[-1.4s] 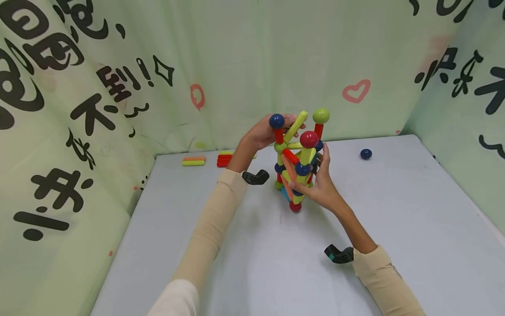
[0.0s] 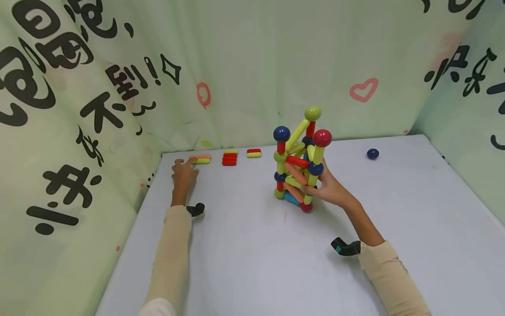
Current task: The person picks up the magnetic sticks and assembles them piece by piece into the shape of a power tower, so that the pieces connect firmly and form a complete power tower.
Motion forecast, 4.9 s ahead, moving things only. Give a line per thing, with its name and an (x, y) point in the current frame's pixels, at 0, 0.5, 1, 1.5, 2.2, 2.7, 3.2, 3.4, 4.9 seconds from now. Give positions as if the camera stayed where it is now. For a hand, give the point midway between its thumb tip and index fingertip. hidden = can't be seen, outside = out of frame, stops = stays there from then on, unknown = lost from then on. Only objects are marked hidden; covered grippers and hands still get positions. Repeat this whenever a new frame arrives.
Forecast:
magnetic stick-and-ball tower: (300, 163) (309, 169) (312, 164) (313, 162) (312, 161) (312, 161) (312, 161) (312, 161) (304, 168)
long yellow-green magnetic stick: (297, 135) (298, 136) (308, 142) (311, 141) (310, 141) (310, 141) (310, 141) (310, 141) hidden
long yellow-green magnetic stick: (200, 162) (202, 167) (237, 145) (292, 114) (315, 120) (317, 121) (319, 123) (319, 123) (299, 148)
long orange magnetic stick: (200, 157) (200, 157) (200, 157) (200, 157) (200, 157) (200, 157) (200, 157) (200, 157) (273, 122)
left hand: (205, 163) (212, 168) (245, 143) (296, 117) (311, 124) (314, 125) (295, 126) (260, 134) (280, 123)
right hand: (309, 169) (320, 174) (332, 163) (336, 157) (342, 129) (340, 126) (342, 131) (336, 145) (317, 159)

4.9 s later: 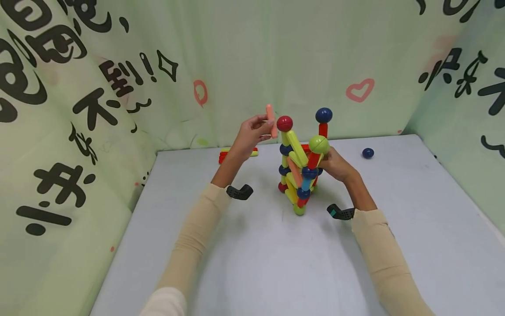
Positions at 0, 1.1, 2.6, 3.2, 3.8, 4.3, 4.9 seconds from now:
long orange magnetic stick: (271, 121) (307, 125) (310, 129) stops
short yellow-green magnetic stick: hidden hidden (254, 155) (282, 103) (305, 105) (312, 117) (312, 117)
left hand: (278, 122) (306, 130) (262, 156) (287, 106) (311, 107) (314, 111) (237, 155)
right hand: (314, 158) (328, 132) (322, 167) (334, 133) (333, 119) (332, 120) (325, 144)

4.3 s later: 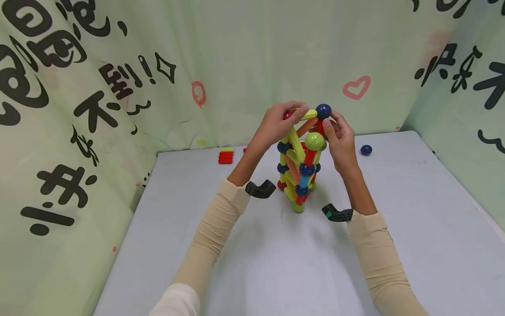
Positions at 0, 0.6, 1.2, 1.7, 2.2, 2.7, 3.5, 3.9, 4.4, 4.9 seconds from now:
long yellow-green magnetic stick: hidden hidden (323, 149) (320, 151) (318, 152) (317, 152) (316, 152) (312, 156) (306, 160) (307, 159)
long orange magnetic stick: (307, 126) (308, 127) (315, 130) (316, 132) (317, 133) (317, 133) (317, 133) (317, 138) (318, 145) (318, 144)
short yellow-green magnetic stick: (307, 115) (308, 115) (314, 117) (316, 119) (317, 120) (316, 119) (316, 120) (319, 124) (322, 130) (322, 129)
short red magnetic stick: (226, 162) (226, 162) (225, 162) (228, 164) (265, 136) (294, 126) (298, 129) stops
short red magnetic stick: (250, 151) (250, 151) (250, 151) (250, 151) (250, 151) (250, 151) (250, 151) (250, 151) (252, 158) (261, 125)
left hand: (310, 109) (236, 155) (234, 161) (237, 166) (273, 138) (297, 127) (273, 132) (261, 151) (259, 159) (269, 127)
right hand: (328, 118) (322, 142) (324, 148) (324, 151) (323, 152) (322, 152) (323, 157) (322, 159) (318, 160) (324, 158)

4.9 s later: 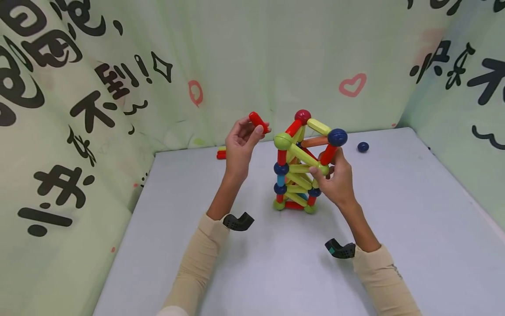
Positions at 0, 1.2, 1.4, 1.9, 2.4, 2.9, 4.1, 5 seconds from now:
short yellow-green magnetic stick: (319, 126) (314, 127) (314, 127) (314, 127) (315, 127) (312, 125) (305, 126) (306, 126)
short red magnetic stick: (259, 123) (309, 141) (308, 141) (307, 141) (307, 141) (307, 140) (300, 140) (300, 141)
short red magnetic stick: (223, 157) (223, 157) (223, 157) (223, 157) (224, 158) (225, 160) (292, 97) (292, 99)
left hand: (267, 125) (310, 142) (305, 139) (234, 147) (233, 158) (234, 160) (297, 99) (235, 152)
right hand: (321, 155) (334, 140) (331, 142) (322, 166) (307, 194) (305, 195) (299, 194) (299, 195)

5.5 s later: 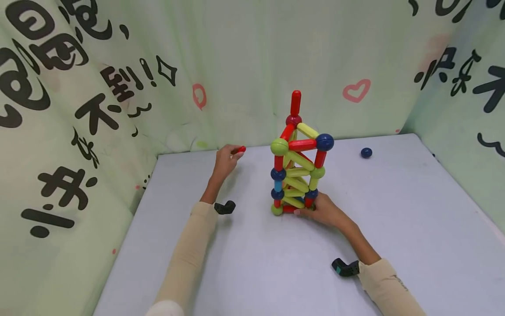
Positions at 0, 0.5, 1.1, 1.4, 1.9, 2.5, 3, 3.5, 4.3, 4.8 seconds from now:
magnetic stick-and-ball tower: (297, 168) (296, 168) (297, 168) (295, 167) (279, 169) (275, 167) stops
long yellow-green magnetic stick: (300, 159) (300, 160) (300, 159) (298, 160) (277, 162) (266, 154) hidden hidden hidden hidden
short yellow-green magnetic stick: (309, 130) (308, 131) (308, 130) (307, 131) (296, 138) (287, 137) stops
short red magnetic stick: (288, 132) (288, 133) (289, 132) (288, 132) (278, 132) (274, 128) hidden hidden (266, 127) (266, 127)
short red magnetic stick: (302, 144) (302, 145) (302, 144) (301, 146) (277, 146) (265, 140) stops
short red magnetic stick: (238, 151) (268, 119) (280, 128) (278, 128) (259, 121) (253, 113) stops
short yellow-green magnetic stick: (228, 151) (228, 151) (228, 151) (228, 151) (231, 158) (225, 134) (276, 129) stops
dark blue magnetic ball: (366, 153) (366, 153) (366, 153) (366, 153) (366, 153) (366, 153) (366, 153) (366, 153) (342, 124) (306, 83)
left hand: (249, 150) (275, 119) (266, 122) (245, 145) (238, 159) (235, 133) (283, 129) (283, 132) (259, 121) (259, 121)
right hand: (302, 200) (301, 200) (302, 200) (302, 199) (290, 205) (283, 196) (284, 194) (342, 158) (343, 123) (308, 82)

